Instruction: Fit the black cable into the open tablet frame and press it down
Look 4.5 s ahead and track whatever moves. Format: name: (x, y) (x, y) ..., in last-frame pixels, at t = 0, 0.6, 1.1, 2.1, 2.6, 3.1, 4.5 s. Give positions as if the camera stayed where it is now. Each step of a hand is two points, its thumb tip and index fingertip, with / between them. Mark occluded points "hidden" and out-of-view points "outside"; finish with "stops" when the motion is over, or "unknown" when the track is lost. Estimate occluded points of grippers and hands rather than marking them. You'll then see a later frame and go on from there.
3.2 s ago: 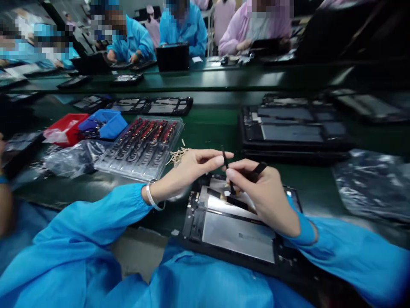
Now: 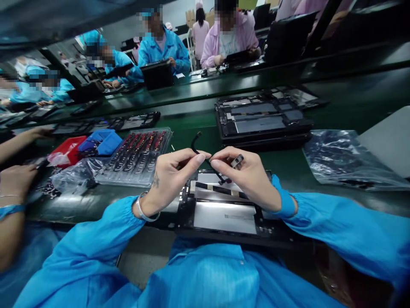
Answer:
black flex cable: (205, 157) (227, 167) (233, 177) (234, 177) (235, 177) (234, 177) (237, 173)
black tweezers: (236, 162) (256, 166) (261, 172) (259, 172) (257, 173) (254, 174) (251, 244)
left hand: (207, 158)/(210, 160) (197, 172)/(201, 163) (211, 179)/(218, 173) (211, 182)/(219, 181) (213, 181)/(225, 176) (210, 178)/(226, 177) (233, 170)/(234, 173)
right hand: (210, 162)/(211, 164) (237, 165)/(241, 171) (246, 174)/(248, 179) (244, 174)/(249, 180) (245, 175)/(250, 179) (245, 175)/(250, 179) (229, 252)/(208, 222)

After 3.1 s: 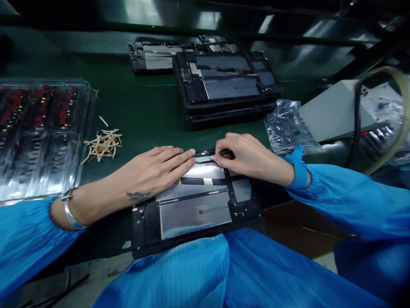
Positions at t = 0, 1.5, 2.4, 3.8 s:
black tweezers: (225, 154) (242, 262) hidden hidden
left hand: (175, 169)/(195, 163) (204, 153)/(202, 154) (199, 128)/(191, 137) (190, 140)/(180, 129)
right hand: (216, 157)/(220, 160) (225, 306)/(180, 234) unknown

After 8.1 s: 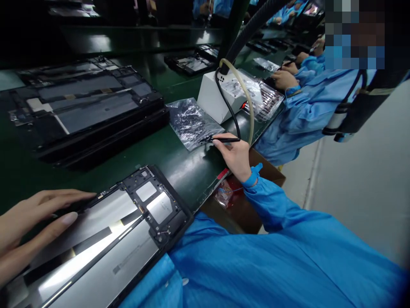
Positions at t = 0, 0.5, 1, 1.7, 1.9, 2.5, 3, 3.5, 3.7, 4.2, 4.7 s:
black tweezers: (224, 140) (223, 139) (321, 167) (388, 161) (329, 145) (252, 156) (56, 185) (75, 182) stops
right hand: (214, 139)/(213, 138) (214, 139)/(212, 138) (296, 162)/(289, 160) (387, 153)/(362, 150) (344, 152)/(327, 149) (324, 146)/(330, 153) (29, 210)/(63, 200) (55, 204)/(78, 198) (57, 205)/(76, 199) (57, 205)/(80, 200) (54, 208)/(80, 203)

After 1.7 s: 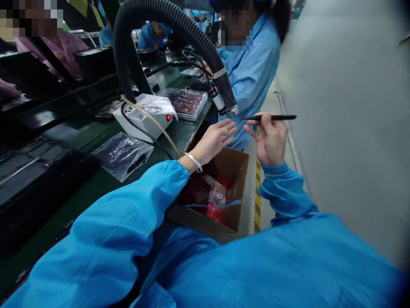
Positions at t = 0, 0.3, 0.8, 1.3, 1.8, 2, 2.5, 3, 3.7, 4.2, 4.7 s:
black tweezers: (270, 118) (241, 121) (153, 170) outside outside outside outside outside outside outside outside
left hand: (234, 132)/(233, 118) (230, 133)/(228, 119) (94, 198)/(110, 171) outside/(12, 296) outside/(12, 298) outside/(16, 297) outside/(16, 297) outside/(12, 298) outside/(11, 298) outside/(16, 292) outside/(12, 295)
right hand: (263, 113)/(254, 116) (251, 122)/(243, 125) (229, 127)/(228, 132) outside outside outside outside outside outside outside outside

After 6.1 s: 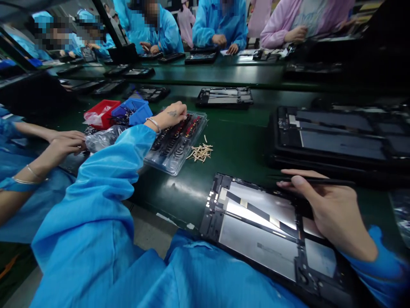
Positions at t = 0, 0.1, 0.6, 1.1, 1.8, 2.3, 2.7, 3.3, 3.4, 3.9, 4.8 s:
black tweezers: (311, 180) (309, 178) (306, 179) (306, 179) (307, 180) (306, 179) (305, 179) (305, 179) (305, 179) (306, 179) (295, 178)
left hand: (184, 118)/(185, 117) (184, 119)/(185, 116) (185, 117)/(186, 117) (185, 113)/(186, 113) (184, 117)/(187, 118) (187, 119)/(187, 118) (187, 120)/(189, 120) (183, 120)/(187, 118) (183, 121)/(187, 119) (183, 123)/(186, 121) (258, 236)/(253, 227)
right hand: (290, 176)/(283, 174) (292, 175)/(283, 173) (289, 175)/(280, 172) (286, 175)/(280, 175) (286, 176)/(279, 175) (286, 176)/(279, 175) (286, 176)/(278, 175) (286, 175)/(279, 175) (285, 175)/(279, 175) (287, 177)/(279, 176) (256, 188)/(262, 201)

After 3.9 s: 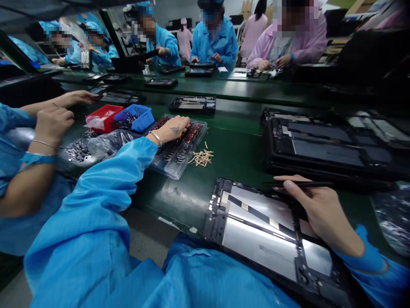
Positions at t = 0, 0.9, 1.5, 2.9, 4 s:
black tweezers: (300, 183) (292, 180) (284, 178) (288, 186) (281, 184)
black flex cable: hidden hidden (256, 174) (262, 185) (255, 182)
left hand: (184, 130)/(187, 128) (263, 234)/(257, 227) (252, 222)/(254, 215) (255, 176)/(253, 174) (224, 162)/(231, 148)
right hand: (283, 181)/(276, 180) (259, 187)/(264, 201) (259, 185)/(252, 172) (263, 179)/(257, 182) (254, 179)/(252, 184)

